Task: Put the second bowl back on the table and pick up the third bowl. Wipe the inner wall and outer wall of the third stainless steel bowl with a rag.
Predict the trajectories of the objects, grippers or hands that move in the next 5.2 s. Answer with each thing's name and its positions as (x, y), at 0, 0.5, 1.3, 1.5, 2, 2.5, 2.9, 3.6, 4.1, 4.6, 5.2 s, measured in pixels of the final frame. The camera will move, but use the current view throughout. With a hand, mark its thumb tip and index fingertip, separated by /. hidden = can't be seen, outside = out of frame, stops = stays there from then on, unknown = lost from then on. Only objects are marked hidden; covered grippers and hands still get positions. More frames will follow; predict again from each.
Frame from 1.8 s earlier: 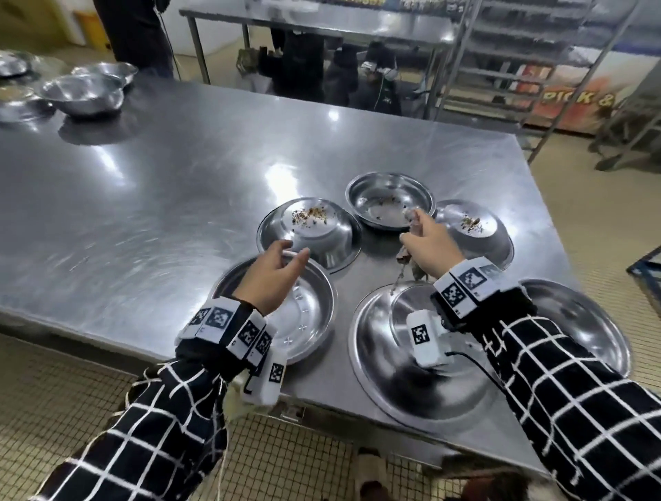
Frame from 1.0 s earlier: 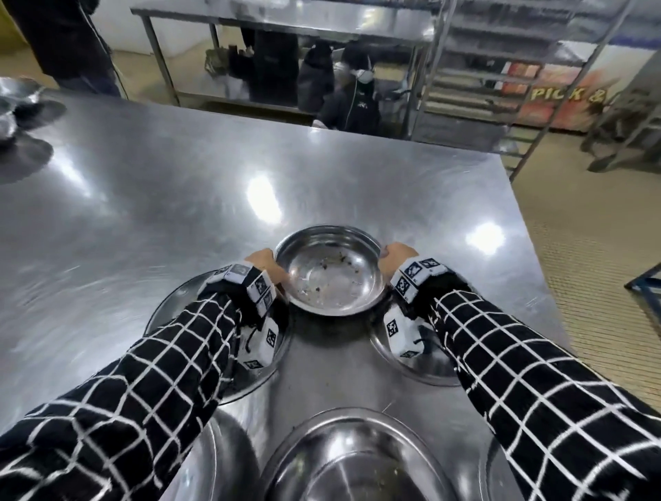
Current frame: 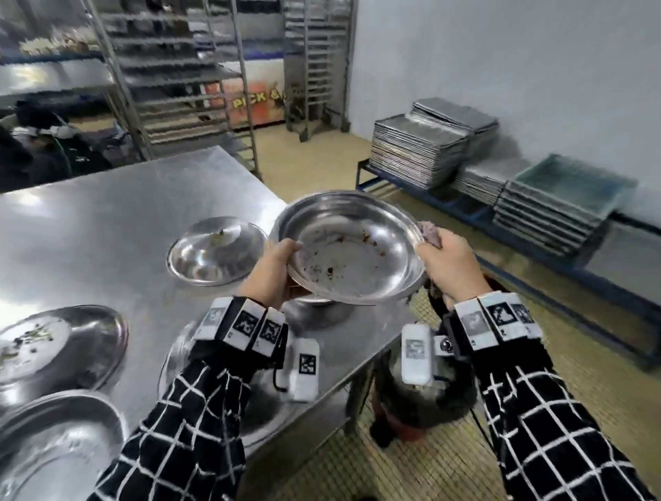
small stainless steel bowl: (349, 248) (463, 237) (462, 217) (463, 212) (457, 212) (474, 186) (469, 187) (461, 170) (468, 154) (481, 134) (480, 145)
grey-brown rag: (431, 234) (534, 238) (454, 203) (433, 215) (454, 194) (448, 224) (456, 185) (456, 218) (446, 194) (466, 167) (479, 174)
left hand: (306, 246)/(314, 247) (420, 238)/(424, 242) (441, 191)/(427, 195) (443, 184)/(430, 190) (442, 186)/(427, 188) (461, 172)/(444, 165) (454, 176)/(446, 164) (439, 162)/(432, 150) (447, 141)/(432, 140) (452, 134)/(448, 129) (453, 135)/(454, 129)
right hand: (426, 243)/(421, 248) (526, 242)/(516, 235) (457, 203)/(452, 194) (440, 225)/(427, 218) (461, 199)/(455, 194) (462, 231)/(446, 227) (469, 194)/(461, 184) (463, 210)/(448, 210) (461, 200)/(443, 195) (471, 182)/(458, 164) (477, 183)/(467, 173)

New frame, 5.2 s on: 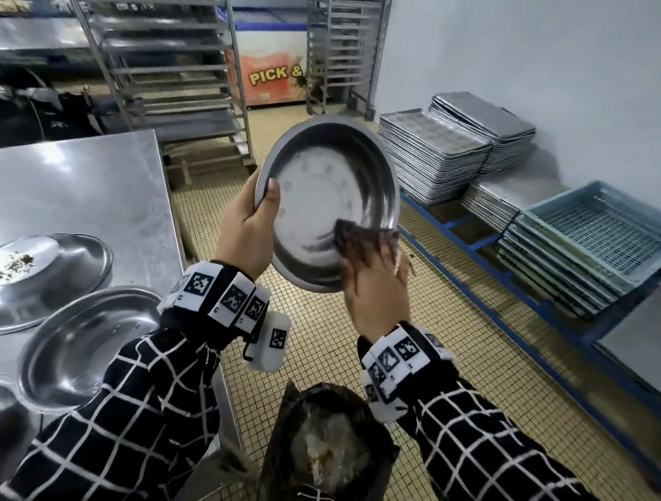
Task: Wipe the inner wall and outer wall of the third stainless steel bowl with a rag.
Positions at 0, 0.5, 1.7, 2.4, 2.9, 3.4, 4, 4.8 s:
small stainless steel bowl: (327, 204) (337, 243) (328, 237) (333, 247) (321, 213) (314, 238) (312, 257) (328, 262)
grey-brown rag: (364, 239) (412, 226) (316, 283) (403, 235) (380, 266) (295, 282) (324, 296) (393, 273)
left hand: (276, 181)/(288, 169) (286, 213)/(296, 217) (285, 234)/(290, 226) (287, 241)/(290, 239) (289, 246)/(291, 238) (277, 229)/(266, 224) (282, 229)/(276, 224) (307, 276)/(288, 245)
right hand: (351, 255)/(352, 232) (398, 231)/(403, 220) (302, 307)/(299, 279) (386, 246)/(396, 226) (374, 254)/(369, 252) (286, 300)/(282, 288) (300, 318)/(293, 298) (383, 268)/(380, 279)

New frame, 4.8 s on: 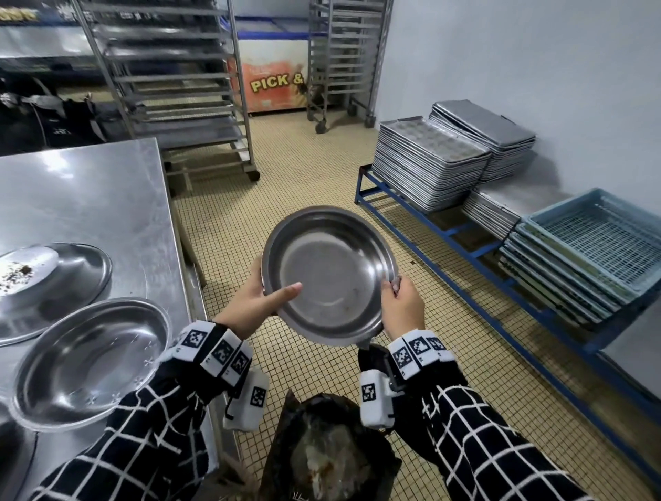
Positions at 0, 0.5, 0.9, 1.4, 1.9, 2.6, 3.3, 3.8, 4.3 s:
small stainless steel bowl: (329, 275) (300, 263) (309, 260) (303, 274) (317, 311) (309, 311) (325, 254) (294, 270) (289, 274)
grey-brown rag: (395, 286) (371, 308) (329, 312) (326, 314) (351, 273) (347, 282) (337, 280) (330, 278) (307, 296)
left hand: (309, 291)/(289, 258) (265, 269)/(266, 251) (268, 246)/(265, 233) (261, 249)/(265, 241) (275, 277)/(287, 291) (275, 274)/(280, 295) (299, 287)/(284, 264) (258, 259)/(266, 253) (243, 253)/(253, 243)
right hand: (385, 281)/(382, 291) (388, 286)/(378, 284) (276, 339)/(270, 304) (302, 345)/(300, 319) (349, 277)/(342, 261) (359, 295)/(355, 286) (376, 276)/(377, 283) (330, 294)/(326, 268) (296, 310)/(303, 293)

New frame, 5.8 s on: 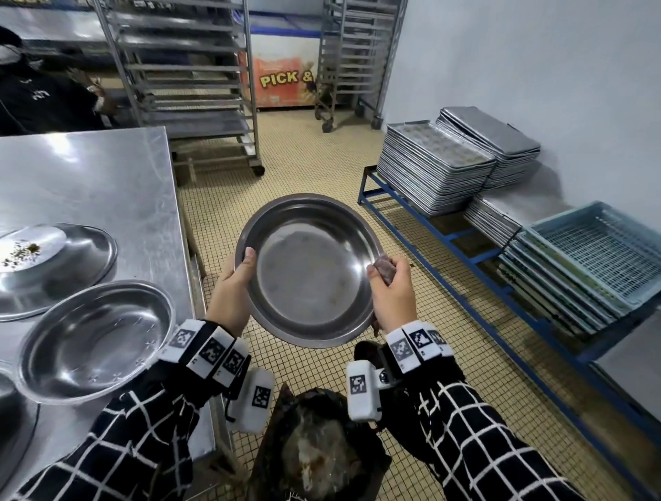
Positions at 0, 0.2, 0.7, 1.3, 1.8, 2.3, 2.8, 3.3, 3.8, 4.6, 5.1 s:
small stainless steel bowl: (311, 271) (317, 283) (329, 283) (340, 269) (350, 256) (342, 240) (330, 222) (326, 259) (289, 229) (337, 297) (358, 257)
grey-brown rag: (384, 271) (391, 258) (407, 253) (422, 242) (429, 263) (415, 271) (412, 252) (412, 229) (352, 273) (408, 250) (381, 265)
left hand: (259, 244)/(269, 243) (266, 247)/(289, 262) (280, 252)/(291, 252) (283, 237)/(298, 240) (302, 246)/(302, 242) (304, 255)/(313, 259) (284, 247)/(290, 240) (266, 230)/(279, 238) (259, 230)/(244, 225) (305, 250)/(312, 264) (306, 238)/(323, 242)
right hand: (373, 265)/(380, 257) (379, 259)/(384, 254) (391, 255)/(394, 248) (404, 241)/(407, 234) (412, 258)/(420, 245) (402, 263)/(415, 255) (396, 246)/(405, 243) (398, 230)/(404, 226) (348, 285)/(344, 267) (416, 247)/(410, 238) (347, 279)/(357, 239)

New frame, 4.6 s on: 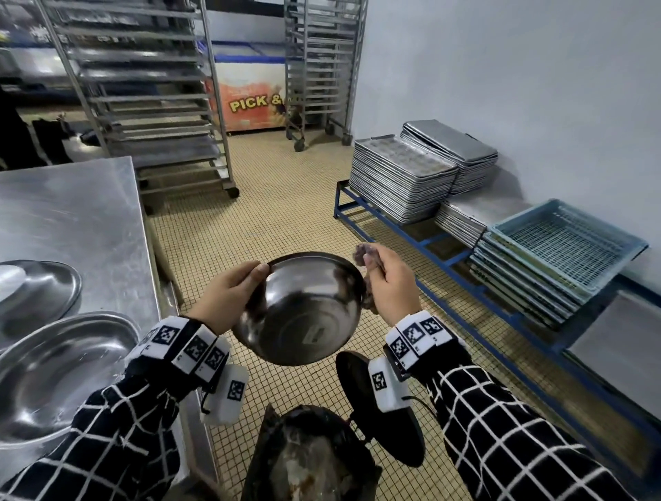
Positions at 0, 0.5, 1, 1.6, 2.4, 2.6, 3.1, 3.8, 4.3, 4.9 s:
small stainless steel bowl: (301, 308) (317, 267) (304, 268) (301, 272) (301, 310) (300, 303) (307, 295) (312, 321) (303, 310) (316, 290)
grey-brown rag: (365, 257) (337, 273) (331, 276) (331, 280) (324, 261) (349, 273) (370, 261) (354, 260) (344, 271) (383, 278)
left hand: (265, 265)/(274, 278) (266, 254)/(282, 256) (254, 252)/(272, 253) (245, 247)/(263, 255) (285, 259)/(290, 276) (274, 256)/(284, 270) (261, 250)/(275, 263) (284, 275)/(288, 287) (276, 260)/(285, 277) (266, 258)/(281, 270)
right hand: (371, 253)/(366, 245) (305, 289)/(312, 250) (296, 287)/(304, 248) (294, 285)/(301, 247) (332, 273)/(333, 254) (345, 278)/(351, 256) (373, 261)/(367, 248) (357, 260)/(355, 254) (348, 276)/(347, 263) (386, 269)/(372, 266)

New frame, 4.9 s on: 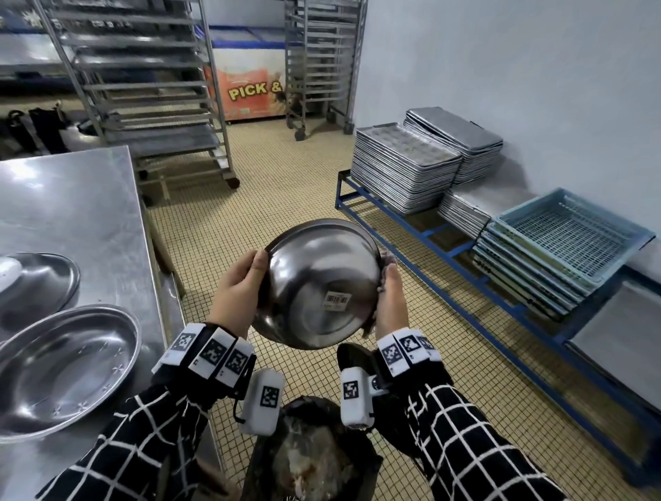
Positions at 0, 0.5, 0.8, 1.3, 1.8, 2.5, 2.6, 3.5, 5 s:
small stainless steel bowl: (317, 283) (335, 317) (314, 305) (312, 301) (327, 299) (314, 308) (316, 298) (324, 272) outside
grey-brown rag: (385, 271) (354, 255) (335, 270) (326, 269) (399, 287) (342, 254) (334, 253) (385, 270) (100, 237)
left hand: (265, 251)/(280, 263) (304, 285)/(313, 290) (288, 264)/(301, 273) (294, 256)/(306, 268) (274, 261)/(286, 267) (296, 265)/(303, 277) (294, 260)/(304, 271) (276, 246)/(291, 260) outside
right hand: (388, 261)/(375, 259) (352, 258)/(355, 251) (306, 292)/(309, 261) (315, 285)/(325, 249) (402, 283)/(392, 272) (338, 269)/(341, 249) (326, 281)/(330, 255) (386, 270)/(376, 264) (75, 236)/(96, 227)

